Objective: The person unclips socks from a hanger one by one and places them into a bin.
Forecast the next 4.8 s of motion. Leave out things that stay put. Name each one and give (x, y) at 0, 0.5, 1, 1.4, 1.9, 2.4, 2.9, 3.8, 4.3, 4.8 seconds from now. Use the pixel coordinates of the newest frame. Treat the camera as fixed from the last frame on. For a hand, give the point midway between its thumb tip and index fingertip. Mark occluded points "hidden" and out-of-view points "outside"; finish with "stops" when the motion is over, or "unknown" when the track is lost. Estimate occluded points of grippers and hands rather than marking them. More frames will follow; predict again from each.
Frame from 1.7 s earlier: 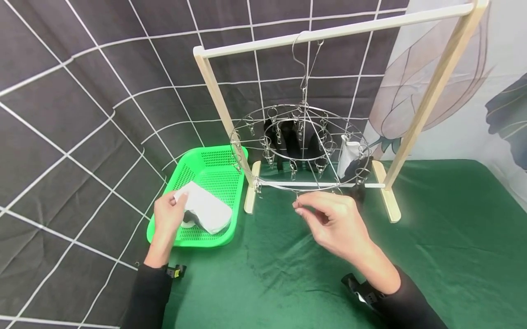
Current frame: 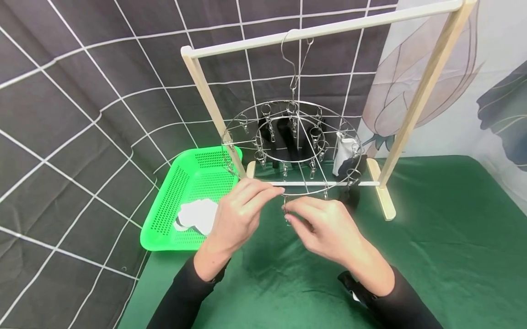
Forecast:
white sock: hidden (310, 225) (310, 225) (310, 225) (310, 225) (310, 225) (302, 227) (301, 232) (308, 238) (304, 239)
left hand: (275, 191) (265, 188) (261, 187) (258, 187) (286, 233) (287, 226) (295, 213) (297, 219) (303, 222) (302, 225)
right hand: (289, 214) (337, 183) (345, 179) (344, 180) (340, 182) (335, 185) (329, 186) (311, 203) (298, 206) (298, 208)

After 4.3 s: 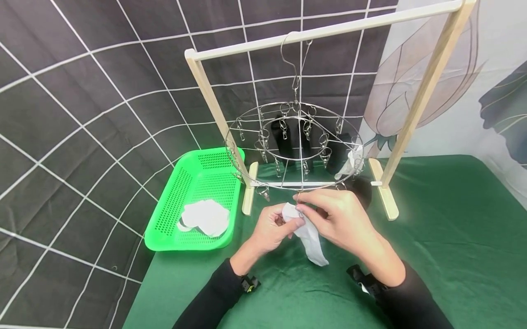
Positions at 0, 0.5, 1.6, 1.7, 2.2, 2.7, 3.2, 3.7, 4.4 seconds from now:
white sock: (307, 234) (303, 235) (202, 205) (200, 208) (201, 212) stops
left hand: (304, 221) (303, 224) (189, 193) (188, 196) (176, 197) (210, 179) (283, 189) (273, 184) (266, 181)
right hand: (300, 205) (299, 207) (299, 206) (299, 206) (298, 206) (297, 206) (295, 209) (297, 210) (354, 170)

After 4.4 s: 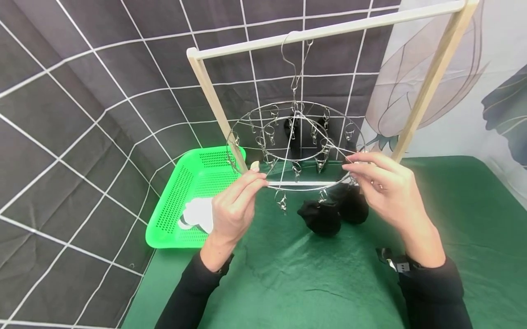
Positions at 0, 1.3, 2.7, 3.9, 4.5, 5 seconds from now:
black sock: (321, 218) (321, 218) (300, 233) (302, 244) (239, 224) (202, 212)
left hand: (266, 181) (288, 237) (295, 218) (301, 226) (232, 205) (187, 200)
right hand: (353, 170) (331, 189) (328, 188) (295, 206) stops

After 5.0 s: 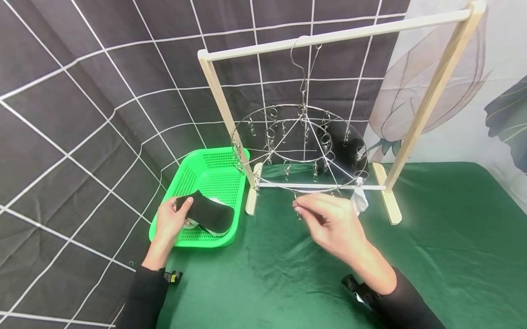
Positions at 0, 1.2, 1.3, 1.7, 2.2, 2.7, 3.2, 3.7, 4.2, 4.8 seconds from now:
black sock: (207, 212) (219, 215) stops
black sock: (335, 218) (335, 218) (335, 218) (335, 218) (335, 218) (335, 218) (335, 218) (335, 218) (317, 221) (314, 231)
left hand: (192, 199) (289, 190) (289, 189) (282, 187) (276, 185) (272, 183) (285, 216) (300, 214) (311, 219) (308, 226)
right hand: (298, 208) (297, 212) (296, 212) (303, 209) (351, 180) (345, 188) (342, 189) (330, 191) (326, 192) (325, 199)

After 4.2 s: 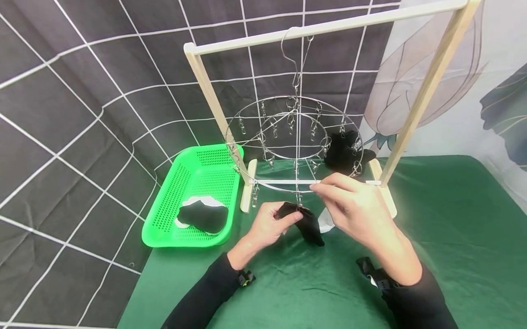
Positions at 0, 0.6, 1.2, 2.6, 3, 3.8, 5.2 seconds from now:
black sock: (306, 224) (304, 233) (306, 237) (218, 194) (198, 205) (198, 219) (198, 219)
left hand: (305, 217) (302, 224) (304, 224) (205, 186) (183, 197) (219, 176) (273, 185)
right hand: (319, 190) (318, 198) (296, 206) (297, 205) (295, 206) (295, 207) (351, 177)

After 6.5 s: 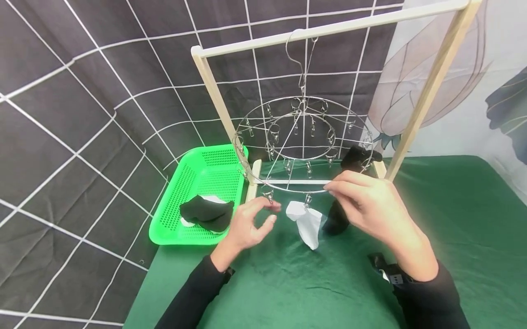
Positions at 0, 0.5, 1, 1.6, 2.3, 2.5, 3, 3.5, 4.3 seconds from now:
white sock: (306, 223) (313, 233) (308, 229) (313, 235) (317, 237) (317, 240) (265, 218) (209, 198) (211, 212)
left hand: (280, 214) (303, 216) (303, 218) (308, 216) (309, 220) (309, 224) (252, 203) (190, 187) (194, 190)
right hand: (333, 189) (325, 191) (328, 188) (311, 209) (305, 206) stops

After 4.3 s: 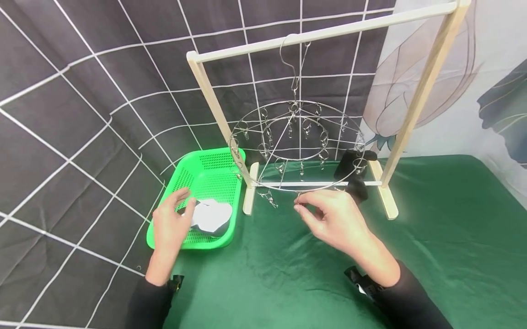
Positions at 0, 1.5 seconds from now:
left hand: (192, 193) (288, 191)

